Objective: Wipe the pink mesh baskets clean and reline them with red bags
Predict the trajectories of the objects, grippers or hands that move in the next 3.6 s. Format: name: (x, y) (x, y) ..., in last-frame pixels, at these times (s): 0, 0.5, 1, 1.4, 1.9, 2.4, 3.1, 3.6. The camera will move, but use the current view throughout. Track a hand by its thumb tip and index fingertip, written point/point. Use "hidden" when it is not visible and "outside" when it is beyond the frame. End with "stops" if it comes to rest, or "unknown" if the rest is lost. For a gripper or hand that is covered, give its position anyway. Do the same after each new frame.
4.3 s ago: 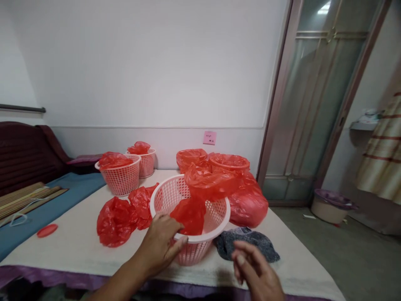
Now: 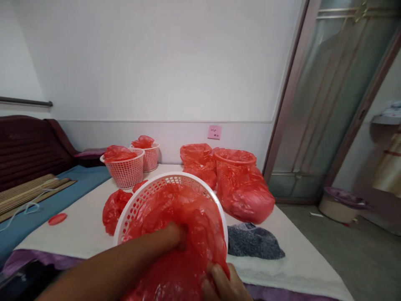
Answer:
red plastic bag: hidden hidden (182, 239) (192, 232) (196, 220) (199, 212) stops

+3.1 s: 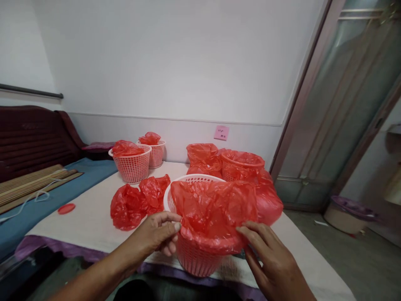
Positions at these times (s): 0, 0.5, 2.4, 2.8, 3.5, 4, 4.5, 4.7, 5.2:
pink mesh basket: (200, 227) (204, 228) (207, 239) (203, 240) (201, 242) (198, 242) (199, 243) (195, 241) (193, 241)
red plastic bag: (212, 216) (213, 215) (209, 239) (208, 241) (209, 253) (200, 247) (201, 241) (199, 240) (198, 241)
left hand: (184, 222)/(181, 223) (189, 233)/(188, 242) unknown
right hand: (247, 244)/(237, 232) (254, 225)/(251, 224) (252, 221)/(251, 221) (250, 220)/(249, 218) (251, 225)/(247, 224) (252, 227)/(246, 223) (250, 228)/(246, 227) (248, 230)/(243, 226) (249, 231)/(244, 213)

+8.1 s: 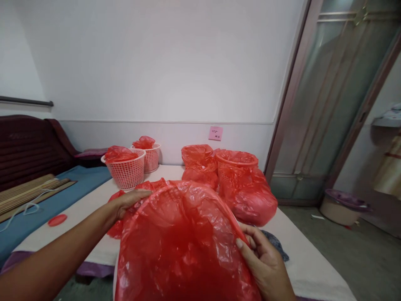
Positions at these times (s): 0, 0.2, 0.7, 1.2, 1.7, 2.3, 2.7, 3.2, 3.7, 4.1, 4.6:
pink mesh basket: (185, 246) (189, 246) (197, 243) (196, 244) (197, 240) (199, 241) (194, 239) (194, 241) (190, 230) (191, 230) (187, 232)
red plastic bag: (187, 244) (187, 246) (195, 243) (193, 244) (193, 240) (196, 240) (192, 239) (192, 241) (191, 219) (191, 222) (187, 225)
left hand: (157, 195)/(150, 199) (159, 209)/(161, 207) (144, 210)/(151, 211) (140, 216)/(144, 214) (135, 225)/(140, 225) (151, 223)/(152, 222) (142, 234)/(137, 234) (141, 258)/(140, 248) (153, 235)/(153, 232) (155, 235)/(158, 229) (144, 224)/(148, 219)
right hand: (237, 236)/(235, 230) (240, 231)/(236, 226) (241, 225)/(240, 223) (237, 223)/(238, 221) (233, 218)/(235, 218) (233, 218)/(234, 217) (233, 217)/(234, 217) (232, 216)/(235, 217) (230, 206)/(232, 211) (233, 207)/(232, 212) (234, 217)/(232, 222)

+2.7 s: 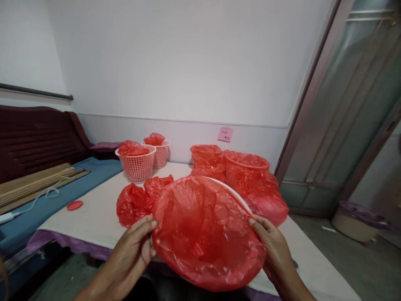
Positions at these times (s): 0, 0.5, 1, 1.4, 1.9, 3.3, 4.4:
pink mesh basket: (209, 234) (208, 236) (203, 226) (203, 226) (201, 227) (195, 233) (197, 214)
red plastic bag: (207, 234) (206, 236) (204, 215) (205, 218) (201, 220) (193, 231) (197, 196)
left hand: (161, 223)/(157, 223) (158, 246)/(157, 237) (167, 227)/(168, 224) (169, 226)/(172, 221) (160, 216)/(163, 211) (174, 186)/(175, 186) (178, 218)/(176, 218)
right hand: (248, 218)/(248, 217) (247, 216)/(249, 217) (245, 206)/(245, 212) (247, 208)/(245, 213) (249, 218)/(246, 222) (247, 215)/(244, 217) (228, 216)/(228, 219)

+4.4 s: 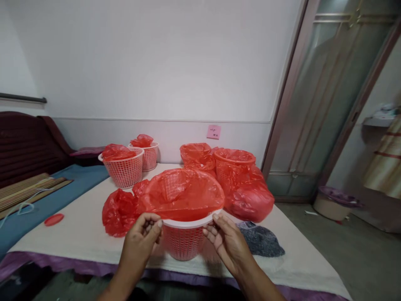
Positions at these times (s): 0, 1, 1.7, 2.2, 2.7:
left hand: (163, 222)/(161, 223) (154, 224)/(159, 220) (159, 224)/(166, 220) (152, 228)/(155, 223) (149, 211)/(152, 207)
right hand: (214, 214)/(214, 217) (226, 211)/(221, 209) (223, 217)/(219, 214) (225, 220)/(218, 213) (219, 211)/(217, 202)

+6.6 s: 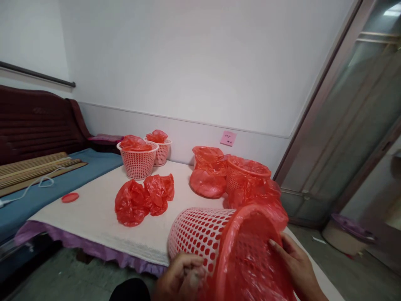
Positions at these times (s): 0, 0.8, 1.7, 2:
pink mesh basket: (226, 255) (226, 254) (226, 250) (218, 246)
red plastic bag: (246, 258) (245, 256) (226, 250) (217, 246)
right hand: (268, 238)/(267, 236) (265, 236)/(264, 236) (253, 223)/(250, 222) (247, 218)/(245, 217)

